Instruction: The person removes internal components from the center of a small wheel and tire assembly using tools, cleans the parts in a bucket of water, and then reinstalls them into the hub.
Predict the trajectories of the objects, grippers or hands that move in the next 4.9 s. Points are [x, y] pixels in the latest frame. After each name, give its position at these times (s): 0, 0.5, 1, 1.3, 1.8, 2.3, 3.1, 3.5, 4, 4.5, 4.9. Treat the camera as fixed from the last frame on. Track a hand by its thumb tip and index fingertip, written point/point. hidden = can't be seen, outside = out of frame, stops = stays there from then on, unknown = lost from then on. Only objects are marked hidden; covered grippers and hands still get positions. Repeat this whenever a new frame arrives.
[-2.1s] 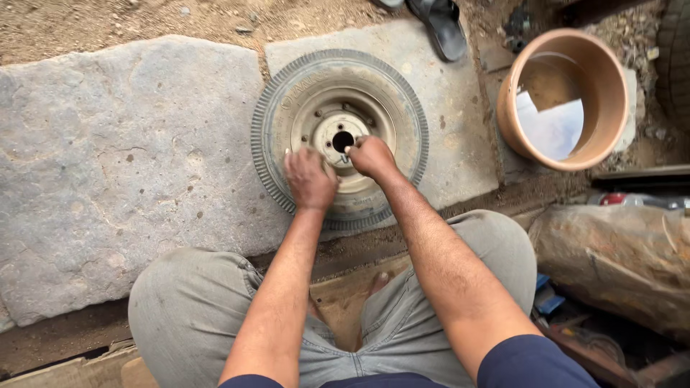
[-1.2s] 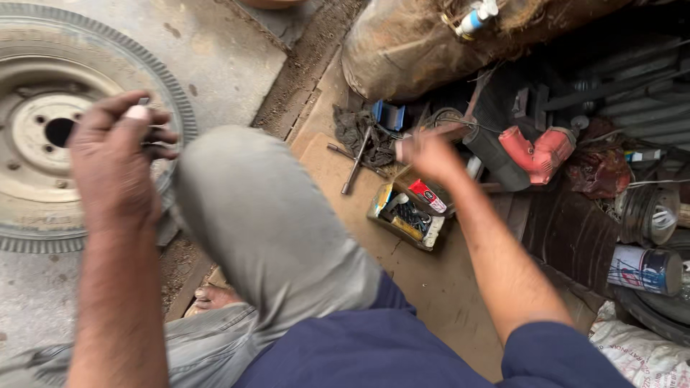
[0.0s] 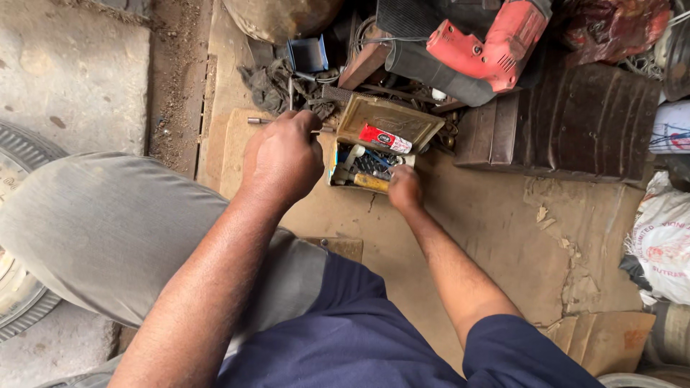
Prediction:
tool with yellow wooden handle: [371, 182] [415, 176] [425, 30] outside outside outside hidden hidden hidden hidden hidden
left hand: [307, 143]/[315, 129] [390, 135]/[393, 125] outside outside outside outside outside outside outside outside outside
right hand: [389, 166]/[385, 157] [421, 177]/[428, 160] [426, 39]/[434, 19] [441, 56]/[442, 52] outside outside outside outside outside outside outside

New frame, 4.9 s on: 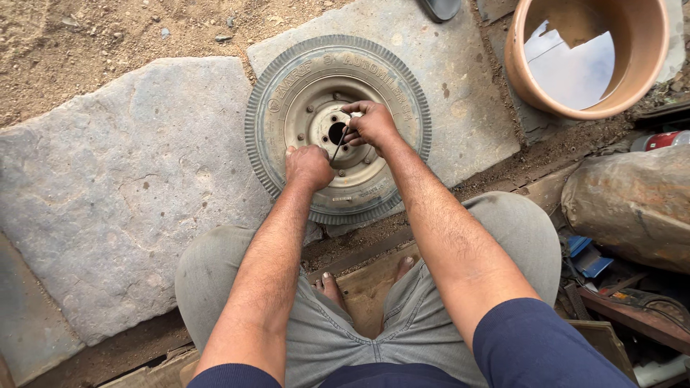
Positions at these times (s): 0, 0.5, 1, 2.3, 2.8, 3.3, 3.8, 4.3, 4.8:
thin bent metal rod: [341, 140] [366, 122] [367, 118] [194, 60] [138, 41] [126, 44] [110, 13] outside outside
left hand: [333, 173]/[327, 166] [348, 149]/[348, 145] [355, 151]/[349, 143] [206, 85]/[200, 81] [156, 71]/[161, 66] [147, 76]/[151, 70] [144, 56]/[142, 53] [127, 8]/[124, 14] [124, 13]/[118, 16]
right hand: [346, 120]/[339, 106] [368, 86]/[371, 89] [386, 89]/[371, 90] [176, 33]/[190, 34] [127, 12]/[144, 30] [110, 31]/[117, 37] [97, 5]/[110, 10] outside outside

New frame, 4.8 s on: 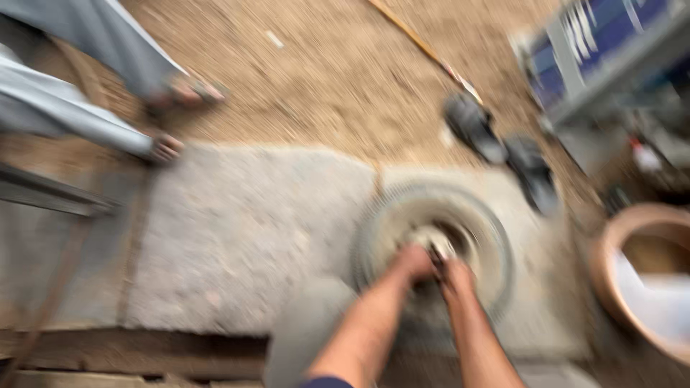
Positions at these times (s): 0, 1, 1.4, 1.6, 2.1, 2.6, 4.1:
thin bent metal rod: [456, 255] [481, 257] [479, 254] [479, 250] [458, 258] [450, 256] hidden
left hand: [433, 265]/[419, 255] [463, 271]/[450, 261] [447, 267]/[443, 259] [441, 268]/[437, 260] [426, 272]/[423, 266] [424, 278]/[418, 266] [475, 256]/[473, 242]
right hand: [437, 245]/[434, 246] [478, 251]/[477, 253] [475, 241]/[479, 248] [471, 236]/[472, 242] [452, 242]/[449, 247] [446, 246]/[446, 246] outside

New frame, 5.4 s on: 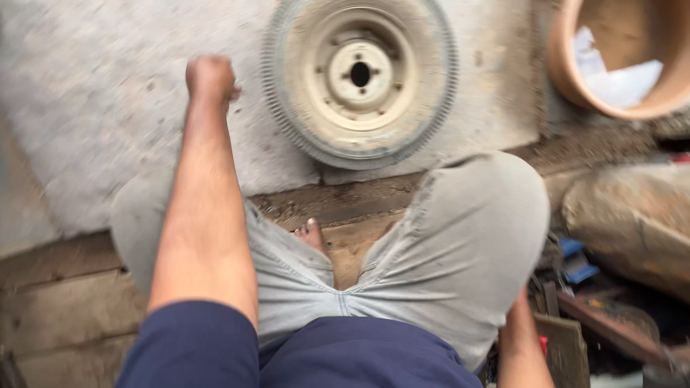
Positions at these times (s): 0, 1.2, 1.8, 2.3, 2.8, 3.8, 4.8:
metal cross socket wrench: hidden [379, 7] [291, 50] [298, 46] [324, 49] [318, 61] [286, 36]
left hand: [227, 57]/[230, 61] [383, 45]/[373, 63] [309, 66]/[301, 73] [331, 72]/[315, 71] [357, 71]/[340, 70] [348, 88]/[334, 86] [320, 62]/[302, 60]
right hand: [494, 244]/[498, 244] [470, 27]/[471, 25] [555, 99]/[579, 95] [492, 22]/[485, 11] [420, 57]/[410, 51] [621, 91]/[632, 104] [409, 13]/[401, 26]

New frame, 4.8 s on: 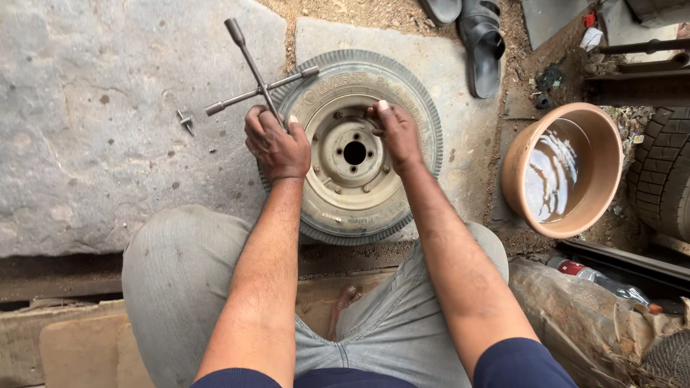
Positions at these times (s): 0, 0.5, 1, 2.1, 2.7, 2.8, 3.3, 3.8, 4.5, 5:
metal cross socket wrench: [263, 89] [295, 125] [300, 140] [275, 126] [274, 133] [272, 136] [256, 125] [250, 109] [217, 87] [218, 88]
left hand: [292, 122]/[274, 116] [319, 153]/[304, 150] [325, 168]/[310, 164] [302, 156]/[285, 152] [302, 163]/[284, 157] [299, 165]/[282, 159] [285, 155]/[267, 149] [279, 140]/[262, 136] [252, 114]/[231, 107] [249, 123]/[231, 117]
right hand: [384, 103]/[374, 108] [433, 136]/[412, 139] [554, 199]/[552, 211] [405, 155]/[390, 163] [545, 186]/[545, 196] [531, 192]/[530, 206] [521, 168]/[483, 181] [373, 176]/[373, 184] [499, 138]/[520, 142] [487, 170]/[508, 171]

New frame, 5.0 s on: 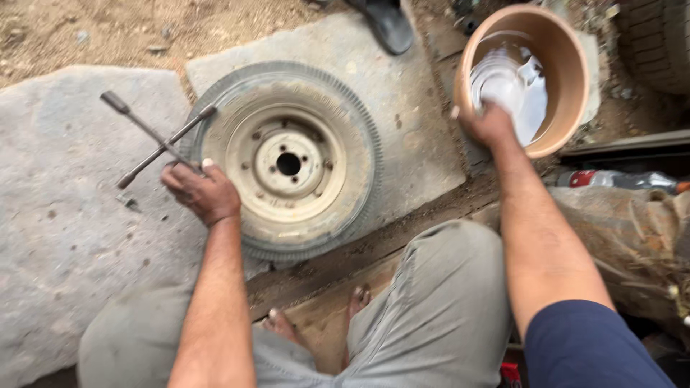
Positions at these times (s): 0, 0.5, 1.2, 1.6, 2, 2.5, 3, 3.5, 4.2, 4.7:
metal cross socket wrench: [166, 145] [167, 137] [201, 158] [176, 184] [185, 191] [186, 188] [181, 183] [175, 179] [181, 177] [190, 187]
left hand: [209, 164]/[190, 166] [207, 156]/[193, 157] [202, 182]/[204, 188] [175, 209]/[177, 202] [178, 199]/[180, 200] [180, 195]/[178, 196] [189, 187]/[174, 194] [175, 185]/[167, 184] [193, 178]/[174, 190] [200, 182]/[182, 205]
right hand: [452, 109]/[477, 100] [308, 166]/[318, 176] [306, 177]/[318, 178] [341, 125]/[341, 139] [471, 99]/[494, 96] [467, 117]/[486, 113] [329, 141]/[324, 155] [286, 177]/[294, 188] [454, 50]/[460, 49] [494, 91]/[499, 106]

